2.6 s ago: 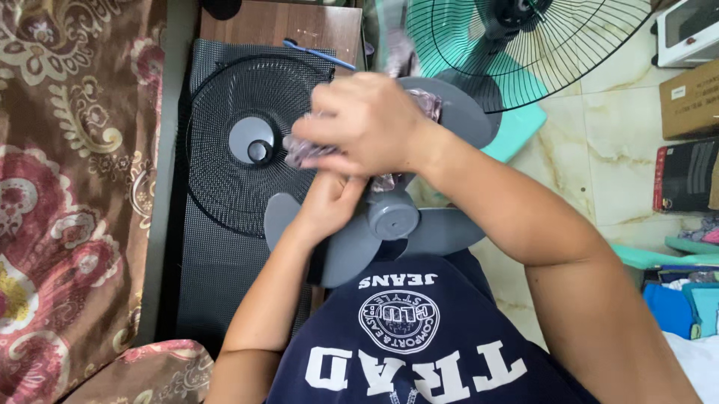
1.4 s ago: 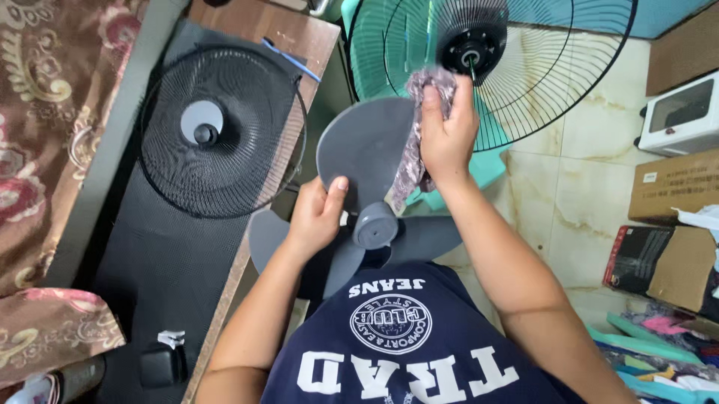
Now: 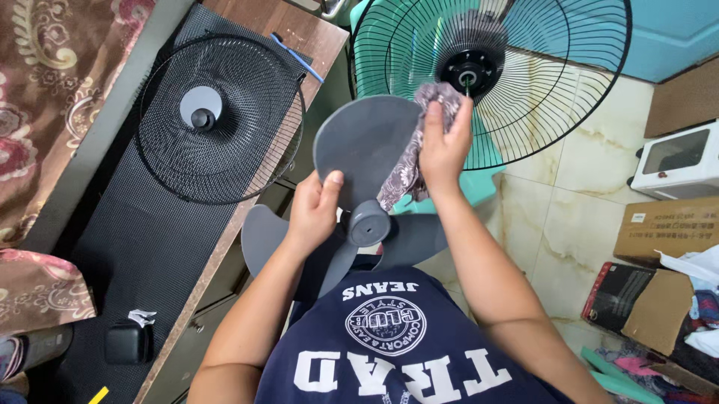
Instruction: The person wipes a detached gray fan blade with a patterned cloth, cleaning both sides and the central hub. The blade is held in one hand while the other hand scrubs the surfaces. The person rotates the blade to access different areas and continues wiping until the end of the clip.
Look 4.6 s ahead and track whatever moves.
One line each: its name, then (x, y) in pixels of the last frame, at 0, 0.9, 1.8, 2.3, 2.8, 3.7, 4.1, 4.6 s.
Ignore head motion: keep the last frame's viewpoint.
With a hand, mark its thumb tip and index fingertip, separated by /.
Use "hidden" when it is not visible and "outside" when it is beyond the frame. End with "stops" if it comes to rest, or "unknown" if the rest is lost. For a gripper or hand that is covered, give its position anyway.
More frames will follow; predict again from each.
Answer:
gray three-blade fan propeller: (368, 220) (349, 171) (353, 171) (357, 165) (352, 145) (353, 151) (345, 150) (343, 163)
purple patterned cloth: (420, 140) (393, 194) (392, 148) (385, 144) (384, 130) (388, 137) (395, 156) (433, 123)
left hand: (337, 173)/(347, 171) (336, 180)/(324, 130) (350, 186)/(340, 158) (353, 180)/(342, 159) (351, 163)/(347, 144) (347, 173)/(345, 165) (339, 168)/(336, 152) (342, 182)/(336, 159)
right hand: (434, 102)/(443, 92) (387, 174)/(374, 156) (368, 173)/(353, 149) (373, 179)/(370, 147) (373, 167)/(376, 140) (354, 169)/(353, 144) (372, 173)/(382, 138) (396, 110)/(418, 99)

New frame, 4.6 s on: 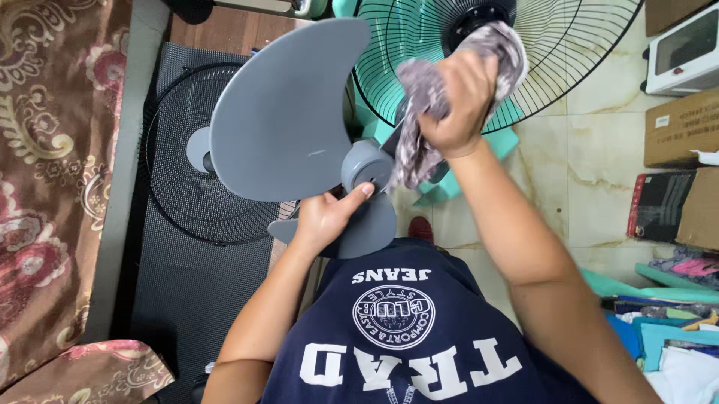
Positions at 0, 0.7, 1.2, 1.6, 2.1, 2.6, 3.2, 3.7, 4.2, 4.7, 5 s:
gray three-blade fan propeller: (366, 166) (354, 158) (363, 192) (363, 211) (357, 202) (356, 197) (370, 198) (376, 182) (371, 178) (363, 178) (351, 174)
purple patterned cloth: (449, 99) (437, 81) (384, 124) (364, 139) (423, 139) (377, 145) (380, 85) (387, 103) (417, 85) (368, 81) (358, 133)
left hand: (371, 186)/(357, 164) (352, 174)/(347, 160) (354, 167)/(348, 147) (346, 172)/(350, 166) (310, 166)/(320, 164) (302, 152)/(310, 132) (292, 135)/(318, 130) (286, 108)/(312, 98) (273, 111)/(316, 102) (273, 103)/(319, 98) (260, 95)/(306, 92)
right hand: (407, 97)/(427, 79) (437, 48)/(463, 31) (377, 111)/(399, 87) (360, 126)/(373, 98) (438, 117)/(459, 73) (348, 183)/(336, 166) (383, 101)/(368, 79) (353, 136)/(335, 133) (370, 126)/(340, 122) (348, 102)/(324, 85) (361, 147)/(335, 146)

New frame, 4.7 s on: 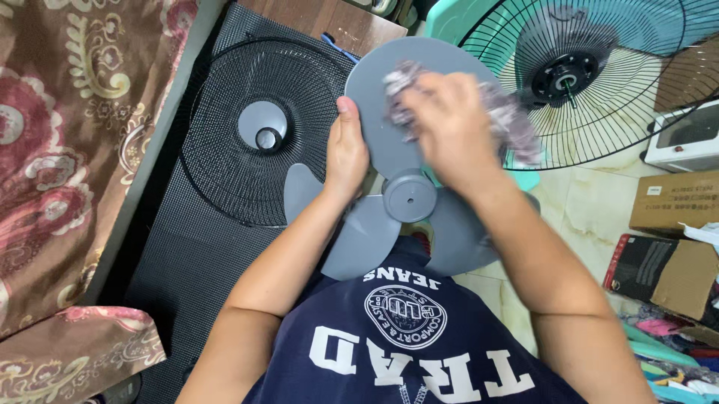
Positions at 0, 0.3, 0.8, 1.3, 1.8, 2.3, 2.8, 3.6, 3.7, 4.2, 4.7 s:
gray three-blade fan propeller: (409, 194) (399, 188) (391, 183) (392, 177) (386, 178) (390, 179) (398, 183) (389, 183) (393, 185) stops
purple patterned cloth: (449, 107) (422, 153) (422, 160) (417, 123) (428, 101) (430, 102) (459, 65) (465, 91) (466, 84) (441, 115) (447, 134)
left hand: (343, 101)/(382, 105) (333, 91)/(372, 96) (336, 80)/(372, 93) (332, 72)/(369, 95) (327, 79)/(369, 91) (333, 80)/(376, 96) (350, 87)/(380, 98) (331, 92)/(365, 102) (335, 92)/(370, 106) (343, 89)/(381, 107) (347, 85)/(380, 108)
right hand: (420, 121)/(405, 99) (420, 166)/(396, 160) (407, 157)/(390, 149) (398, 141)/(386, 126) (393, 121)/(384, 107) (379, 125)/(366, 108) (427, 76)/(426, 45) (465, 93)/(479, 62) (456, 99)/(467, 69) (409, 140)/(395, 125) (404, 157)/(385, 144)

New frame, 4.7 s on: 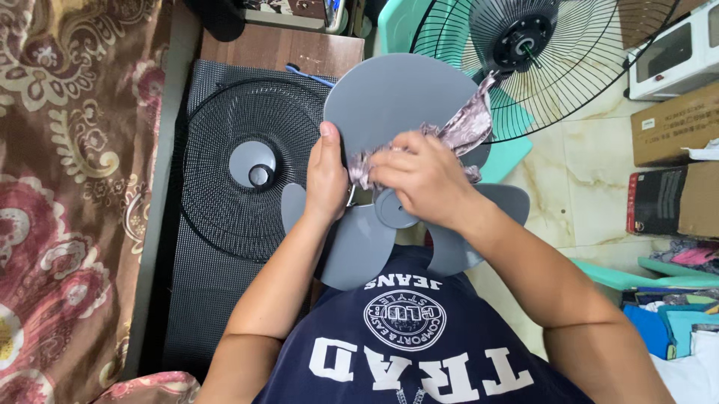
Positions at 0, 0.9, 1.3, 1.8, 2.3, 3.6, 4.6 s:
gray three-blade fan propeller: (399, 204) (402, 204) (400, 207) (398, 205) (405, 202) (394, 202) (449, 224)
purple patterned cloth: (433, 140) (432, 128) (432, 140) (432, 143) (424, 113) (427, 113) (487, 199)
left hand: (325, 122)/(362, 132) (329, 122)/(368, 137) (328, 125)/(366, 131) (329, 125)/(367, 128) (332, 122)/(370, 128) (310, 133)/(352, 129) (391, 156)/(408, 157)
right hand: (398, 173)/(377, 166) (403, 160)/(385, 153) (402, 172)/(381, 160) (404, 171)/(386, 164) (395, 139)/(380, 123) (409, 140)/(397, 124) (492, 232)/(482, 199)

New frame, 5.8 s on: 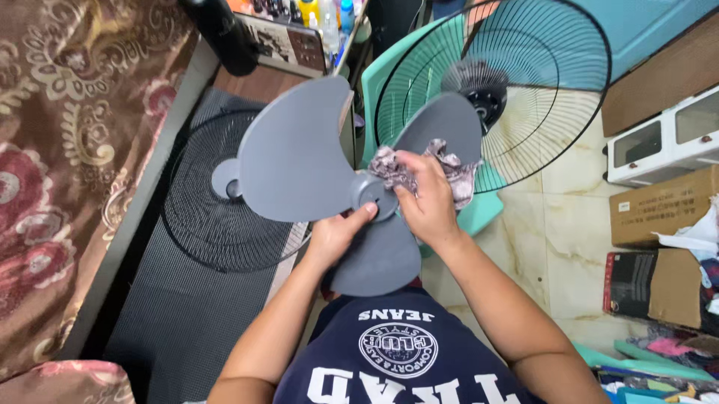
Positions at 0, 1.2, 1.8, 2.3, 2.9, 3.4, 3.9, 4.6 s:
gray three-blade fan propeller: (374, 198) (366, 202) (380, 211) (366, 204) (367, 207) (369, 211) (365, 202) (363, 200)
purple patterned cloth: (425, 171) (401, 197) (415, 188) (437, 154) (412, 155) (427, 143) (429, 144) (395, 147)
left hand: (373, 209)/(367, 189) (366, 220)/(358, 190) (374, 224)/(366, 193) (360, 219)/(358, 198) (362, 221)/(361, 201) (365, 225)/(362, 205) (360, 219)/(354, 194) (358, 217)/(355, 198)
right hand: (401, 188)/(405, 161) (403, 191)/(397, 179) (420, 170)/(420, 158) (429, 147)/(435, 123) (405, 159)/(390, 138) (438, 126)/(433, 99) (441, 123)/(449, 99) (397, 145)/(378, 128)

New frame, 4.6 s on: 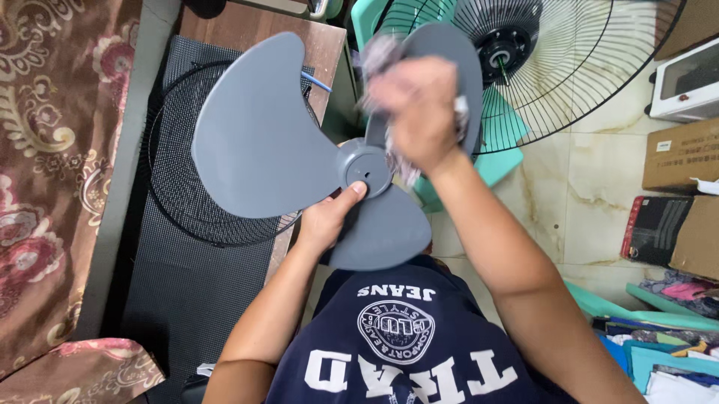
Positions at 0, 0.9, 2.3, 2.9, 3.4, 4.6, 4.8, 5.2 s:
gray three-blade fan propeller: (364, 168) (352, 171) (360, 183) (372, 187) (376, 183) (380, 191) (380, 194) (371, 188)
purple patterned cloth: (399, 107) (434, 127) (417, 126) (457, 94) (455, 112) (461, 92) (464, 89) (423, 112)
left hand: (360, 189)/(355, 165) (347, 189)/(346, 173) (365, 202)/(362, 184) (366, 209)/(361, 172) (369, 205)/(365, 174) (375, 212)/(374, 177) (375, 217)/(368, 174) (369, 208)/(365, 194)
right hand: (401, 103)/(378, 85) (439, 129)/(436, 95) (377, 179)/(358, 173) (473, 79)/(480, 45) (421, 131)/(415, 122) (403, 157)/(391, 147) (405, 149)/(403, 132) (375, 179)/(378, 160)

